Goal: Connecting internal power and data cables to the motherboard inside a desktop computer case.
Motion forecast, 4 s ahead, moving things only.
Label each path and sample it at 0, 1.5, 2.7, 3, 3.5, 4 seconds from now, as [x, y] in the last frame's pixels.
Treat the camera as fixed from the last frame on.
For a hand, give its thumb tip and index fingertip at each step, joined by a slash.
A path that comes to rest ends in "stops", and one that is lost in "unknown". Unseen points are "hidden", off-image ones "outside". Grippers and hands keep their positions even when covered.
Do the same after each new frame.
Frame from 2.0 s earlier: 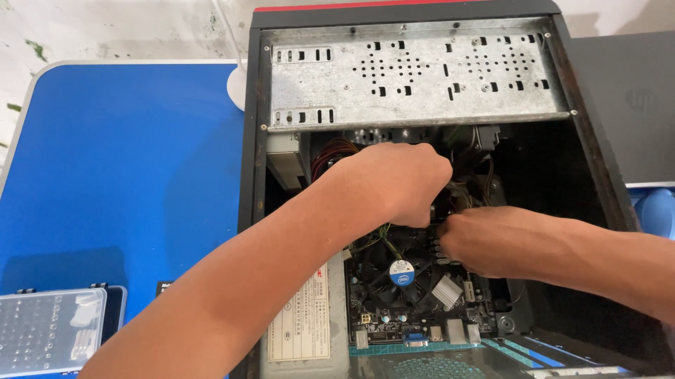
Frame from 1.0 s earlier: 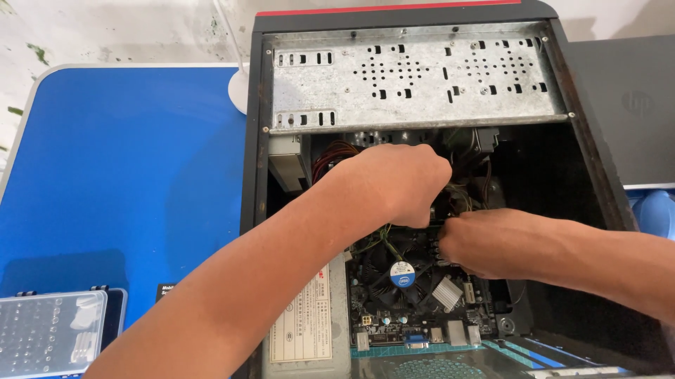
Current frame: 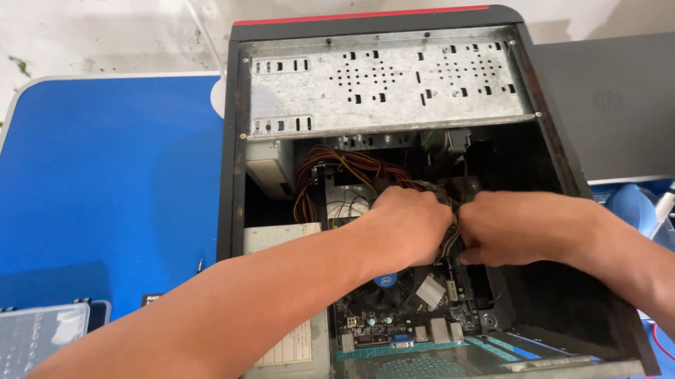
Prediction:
left hand: [421, 240]/[424, 243] [434, 239]/[426, 231] [435, 237]/[428, 232] [450, 237]/[438, 247] [452, 247]/[446, 256] [457, 247]/[441, 260]
right hand: [467, 259]/[496, 253] [452, 252]/[483, 255] [453, 252]/[487, 259] [457, 245]/[487, 250] [470, 239]/[492, 239] [470, 251]/[489, 242]

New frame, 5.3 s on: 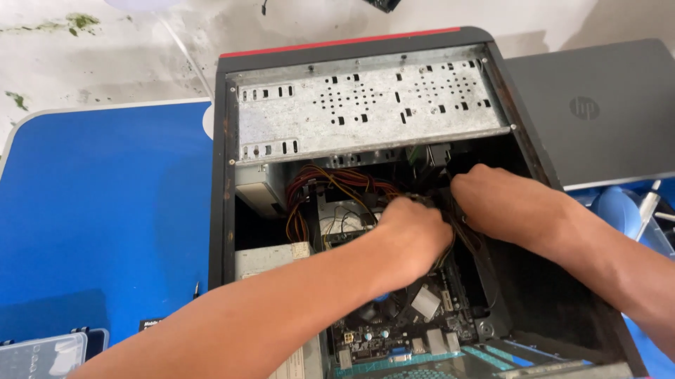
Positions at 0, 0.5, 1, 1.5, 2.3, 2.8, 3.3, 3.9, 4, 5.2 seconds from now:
multicolored power cable bundle with black connectors: [359, 182] [322, 177] [329, 175] [332, 178] [415, 209] [416, 212] [422, 206] [420, 200] [422, 199] [397, 195]
thin front-panel header wires: [451, 240] [446, 240] [445, 244] [438, 250] stops
left hand: [419, 242]/[427, 256] [383, 191]/[390, 206] [378, 209]/[386, 217] [384, 207]/[397, 214] [380, 214]/[386, 220] [380, 216]/[393, 200] [372, 192]/[383, 204] [385, 184]/[393, 196] [391, 187]/[397, 194] [412, 173]/[412, 182]
right hand: [480, 202]/[477, 215] [440, 220]/[474, 221] [469, 237]/[455, 240] [461, 245]/[475, 263] [476, 206]/[477, 223] [462, 219]/[464, 225] [433, 233]/[448, 229] [437, 202]/[420, 198] [439, 203]/[423, 197] [374, 215]/[378, 210]

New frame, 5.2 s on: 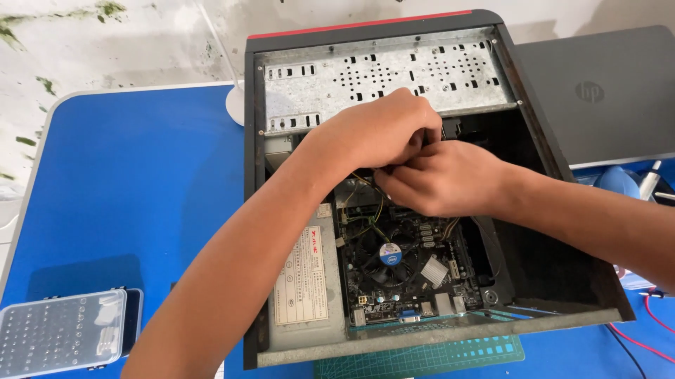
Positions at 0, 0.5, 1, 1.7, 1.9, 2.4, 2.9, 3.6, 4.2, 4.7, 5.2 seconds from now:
multicolored power cable bundle with black connectors: [406, 166] [416, 169] [424, 166] [425, 160] [425, 156] [427, 145] [423, 140] [434, 149] [432, 152] [431, 158] [430, 151]
left hand: [421, 145]/[421, 154] [388, 144]/[420, 162] [403, 148]/[396, 155] [410, 149]/[393, 149] [407, 153]/[421, 148] [409, 144]/[405, 141] [419, 143]/[409, 143] [425, 146]/[404, 144] [427, 145]/[403, 141] [429, 156]/[410, 165] [429, 150]/[420, 157]
right hand: [387, 179]/[390, 176] [427, 168]/[428, 154] [435, 151]/[467, 160] [448, 173]/[445, 161] [447, 167]/[449, 153] [457, 153]/[454, 136] [445, 170]/[469, 169] [464, 179]/[477, 186] [467, 181]/[491, 186] [446, 183]/[481, 182] [437, 198]/[472, 194]

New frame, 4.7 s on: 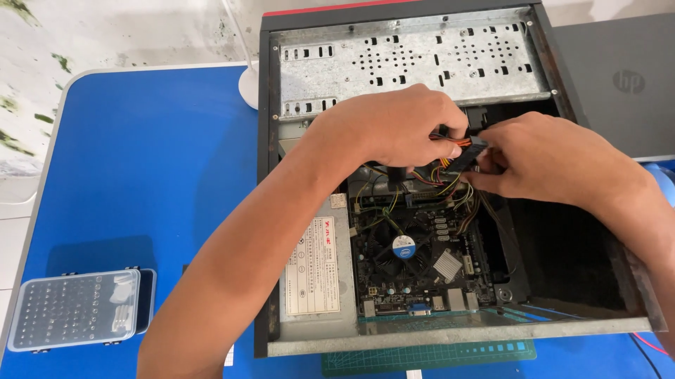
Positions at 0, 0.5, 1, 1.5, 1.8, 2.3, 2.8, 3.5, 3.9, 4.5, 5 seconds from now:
multicolored power cable bundle with black connectors: [458, 151] [459, 143] [444, 146] [450, 117] [449, 120] [448, 133] [444, 142] [440, 158] [437, 152] [442, 158] [448, 168]
left hand: [457, 149]/[436, 158] [458, 142]/[447, 149] [422, 158]/[423, 152] [456, 124]/[431, 145] [456, 127]/[429, 148] [423, 146]/[404, 158] [428, 151]/[418, 153] [429, 172]/[425, 173] [404, 150]/[432, 171] [405, 150]/[417, 148] [445, 164]/[410, 184]
right hand: [471, 177]/[509, 177] [461, 193]/[498, 189] [474, 183]/[478, 189] [461, 211]/[443, 190] [479, 211]/[448, 213] [463, 190]/[433, 168] [466, 190]/[463, 194] [459, 189]/[496, 194] [461, 198]/[472, 178] [456, 176]/[443, 146] [459, 189]/[456, 175]

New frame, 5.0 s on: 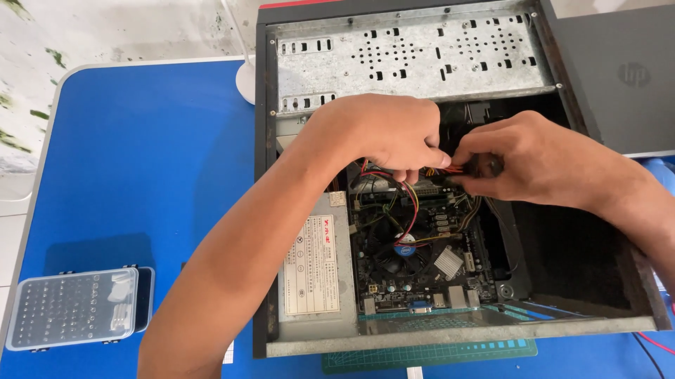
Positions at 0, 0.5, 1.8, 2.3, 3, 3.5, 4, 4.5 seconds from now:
multicolored power cable bundle with black connectors: [449, 166] [433, 169] [425, 177] [427, 176] [429, 177] [432, 179] [428, 184] [429, 184]
left hand: [446, 163]/[410, 183] [431, 163]/[398, 175] [402, 179]/[387, 191] [404, 196]/[392, 190] [404, 184]/[392, 194] [407, 180]/[400, 183] [406, 174]/[399, 172] [410, 169]/[408, 174]
right hand: [460, 188]/[457, 173] [447, 183]/[444, 172] [440, 187]/[437, 185] [440, 190]/[440, 183] [443, 188]/[444, 186] [442, 189]/[450, 188] [447, 189]/[452, 190] [441, 186]/[451, 189]

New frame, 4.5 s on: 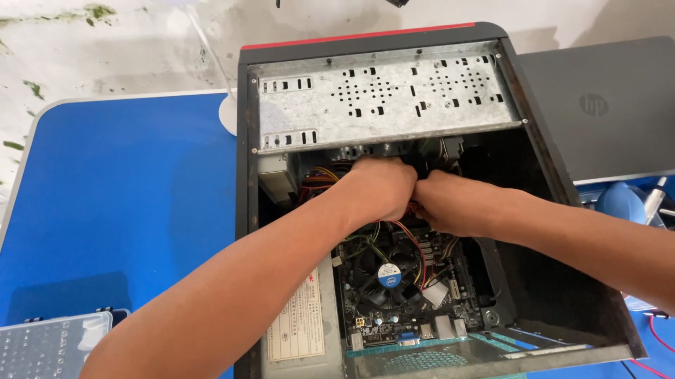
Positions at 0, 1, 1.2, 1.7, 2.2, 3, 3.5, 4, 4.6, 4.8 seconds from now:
left hand: [390, 197]/[389, 202] [396, 195]/[388, 203] [398, 195]/[392, 202] [394, 195]/[390, 203] [400, 191]/[392, 202] [389, 210]/[387, 210] [392, 198]/[387, 205] [386, 206]/[381, 209] [388, 207]/[382, 208] [388, 213]/[381, 208]
right hand: [421, 212]/[431, 215] [421, 212]/[440, 220] [422, 213]/[441, 220] [420, 216]/[436, 219] [428, 217]/[442, 219] [435, 224]/[445, 218] [432, 217]/[449, 215] [426, 212]/[441, 213] [425, 213]/[439, 216] [422, 214]/[437, 216]

